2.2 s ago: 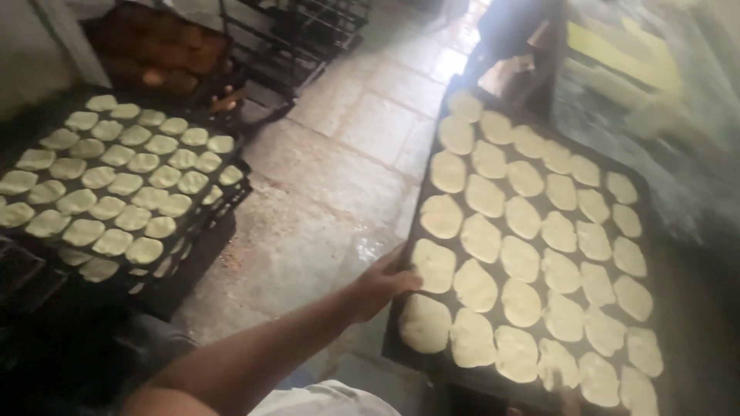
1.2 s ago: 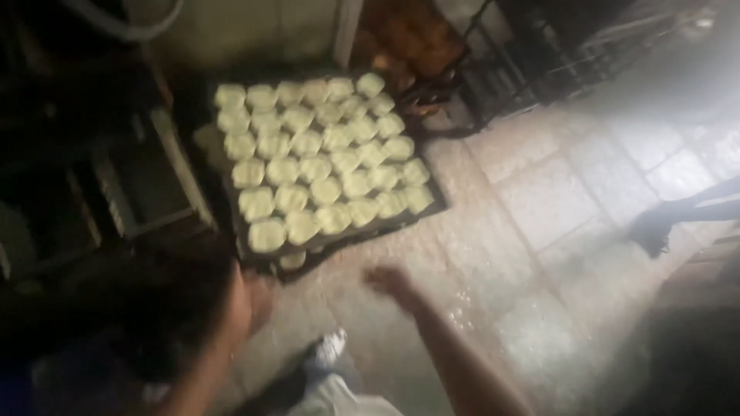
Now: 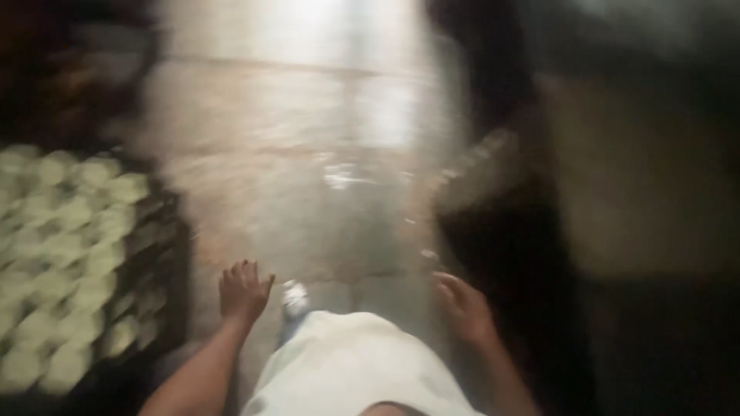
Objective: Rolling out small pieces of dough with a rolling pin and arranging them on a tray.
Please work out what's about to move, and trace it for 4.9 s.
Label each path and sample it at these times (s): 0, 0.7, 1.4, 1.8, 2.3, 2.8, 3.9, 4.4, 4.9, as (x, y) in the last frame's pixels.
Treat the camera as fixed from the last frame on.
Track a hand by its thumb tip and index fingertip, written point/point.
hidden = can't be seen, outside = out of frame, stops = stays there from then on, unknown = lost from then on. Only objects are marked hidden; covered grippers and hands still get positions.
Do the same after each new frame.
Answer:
stained metal baking tray: (647, 173) (647, 173) (556, 146) (605, 146) outside (226, 107) (484, 65) (590, 87) (652, 124)
dark wooden rolling pin: hidden hidden hidden hidden (627, 181) (349, 173) hidden hidden outside
left hand: (273, 276)/(254, 262) (523, 279)/(528, 234) (462, 189)/(467, 191) (498, 124)/(512, 113) outside (159, 105)/(149, 76) (415, 141)/(413, 117) (525, 184)/(491, 131) (507, 235)/(532, 195)
right hand: (442, 287)/(438, 278) outside outside outside (557, 226)/(593, 218) (357, 205)/(366, 177) unknown

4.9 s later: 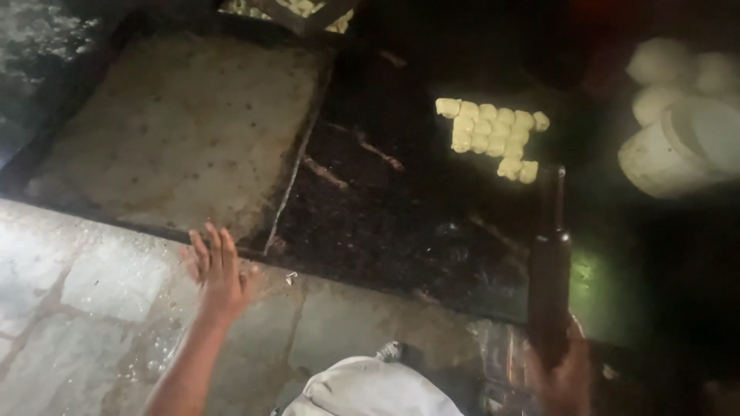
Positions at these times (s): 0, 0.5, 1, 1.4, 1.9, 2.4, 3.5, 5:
stained metal baking tray: (179, 133) (224, 119) (210, 134) (225, 164) stops
dark wooden rolling pin: (550, 289) (442, 289) (401, 311) (427, 282) (414, 258) (383, 233) (424, 232) hidden
small pale dough piece: (527, 172) (527, 172) (527, 172) (527, 172) (527, 172) (552, 200) (417, 253) (239, 235)
left hand: (254, 265)/(224, 230) (376, 286)/(373, 231) (299, 246)/(270, 213) (283, 248)/(259, 214) (387, 277)/(383, 224) (381, 248)/(379, 215) (399, 225)/(393, 207) (404, 244)/(413, 245)
right hand: (525, 402)/(550, 371) (481, 332)/(474, 285) (463, 316)/(460, 277) (484, 307)/(497, 288) (513, 250)/(524, 227) (555, 213)/(570, 198) (499, 245)/(496, 240) (270, 232)/(263, 222)

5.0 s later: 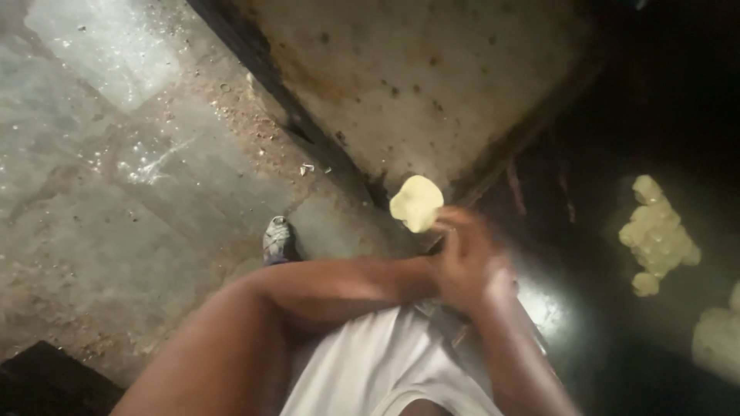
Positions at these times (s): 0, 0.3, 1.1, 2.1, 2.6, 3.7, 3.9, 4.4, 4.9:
dark wooden rolling pin: hidden hidden (507, 318) (550, 263) (540, 305) (515, 356) (521, 351) (508, 349) (520, 332)
small pale dough piece: (416, 203) (434, 209) stops
small pale dough piece: (645, 283) (645, 283) (645, 283) (645, 283) (645, 283) (544, 341) (515, 268) (474, 180) (474, 180)
small pale dough piece: (644, 255) (644, 255) (644, 255) (644, 255) (644, 255) (644, 255) (644, 255) (644, 255) (638, 239)
left hand: (495, 264)/(503, 271) (484, 304)/(493, 292) (473, 308)/(502, 283) (520, 270)/(533, 238) (511, 301)/(532, 268) (491, 316)/(507, 314) (497, 321)/(518, 319) (498, 326)/(503, 321) (482, 316)/(516, 302)
right hand: (457, 230)/(451, 209) (446, 222)/(456, 202) (576, 283)/(585, 267) (541, 366)/(581, 356) (587, 405)/(589, 382) (559, 333)/(560, 329) (549, 269)/(552, 258) (573, 227)/(568, 215) (638, 245)/(643, 232)

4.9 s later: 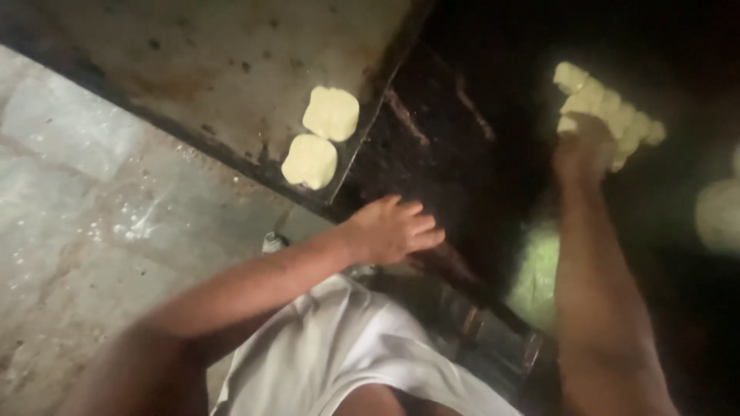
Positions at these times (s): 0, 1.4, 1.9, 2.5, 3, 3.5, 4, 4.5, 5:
dark wooden rolling pin: (451, 266) (488, 260) (458, 289) (452, 278) (465, 275) (471, 219) (492, 245) (494, 264) (451, 288)
small pale dough piece: (569, 126) (492, 271) (500, 267) (352, 74) (365, 85) stops
small pale dough piece: (572, 150) (572, 150) (572, 150) (572, 150) (585, 135) (540, 274) (652, 317) (652, 317) (513, 269)
left hand: (409, 262)/(439, 236) (473, 253)/(480, 206) (419, 272)/(450, 253) (418, 264)/(431, 246) (423, 268)/(448, 239) (443, 231)/(442, 193) (452, 251)/(464, 213) (468, 257)/(491, 220) (412, 256)/(438, 249)
right hand: (574, 134)/(575, 118) (561, 289)/(563, 278) (515, 277)/(518, 268) (376, 109)/(357, 101) (578, 146)/(576, 133) (522, 285)/(538, 258) (522, 319)/(523, 300) (566, 294)/(566, 283) (525, 259)/(522, 252)

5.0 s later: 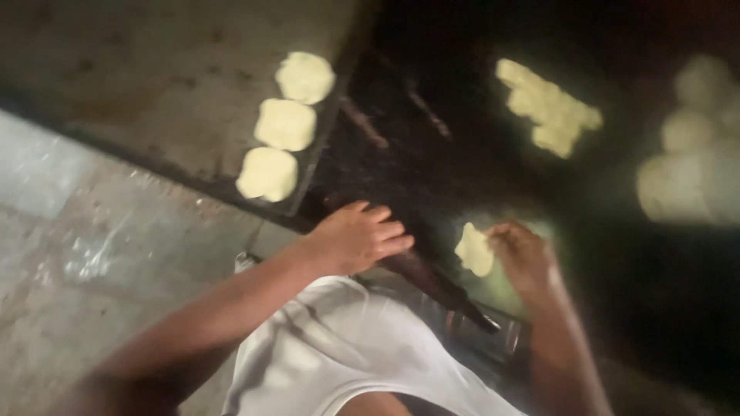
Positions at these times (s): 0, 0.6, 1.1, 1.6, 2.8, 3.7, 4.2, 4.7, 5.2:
dark wooden rolling pin: (422, 277) (422, 267) (419, 262) (430, 229) (474, 257) (435, 280) (429, 272) (437, 216) (461, 199)
small pale dough piece: (474, 250) (309, 25) (345, 44) stops
small pale dough piece: (545, 136) (545, 136) (545, 136) (574, 157) (489, 260) outside (370, 9) stops
small pale dough piece: (562, 146) (562, 146) (562, 146) (562, 146) (562, 146) (562, 146) (562, 146) (597, 206) (496, 256)
left hand: (381, 250)/(406, 240) (393, 262)/(405, 235) (379, 260)/(397, 237) (398, 243)/(412, 205) (454, 249)/(463, 210) (394, 269)/(405, 249) (387, 261)/(411, 242) (422, 234)/(426, 197) (428, 215)/(428, 179)
right hand: (494, 241)/(490, 235) (360, 61)/(340, 54) (383, 48)/(380, 34) (581, 166)/(594, 140) (551, 284)/(552, 276) (401, 20)/(399, 6) (470, 131)/(458, 120) (582, 210)/(614, 187) (446, 286)/(470, 246)

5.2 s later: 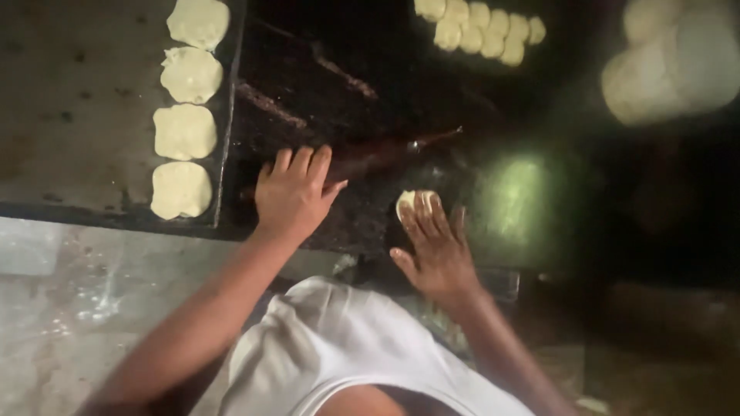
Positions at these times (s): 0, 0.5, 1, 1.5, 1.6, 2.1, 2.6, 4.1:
dark wooden rolling pin: (368, 158) (413, 179) (420, 196) (377, 236) (377, 236) (370, 239) (381, 230) (444, 173)
small pale dough piece: (416, 207) (420, 205) (420, 205) (421, 192) (422, 191) outside outside outside
left hand: (340, 185)/(323, 148) (386, 163)/(375, 137) (389, 214)/(389, 166) (340, 246)/(359, 210) (340, 245)/(354, 207) (346, 250)/(333, 223) (338, 232)/(347, 211) (424, 165)/(413, 132)
right hand: (390, 250)/(405, 203) (504, 175)/(499, 174) (506, 193)/(500, 185) (445, 186)/(449, 176) (448, 181)/(453, 169) outside (331, 36)/(315, 20) (528, 174)/(526, 168)

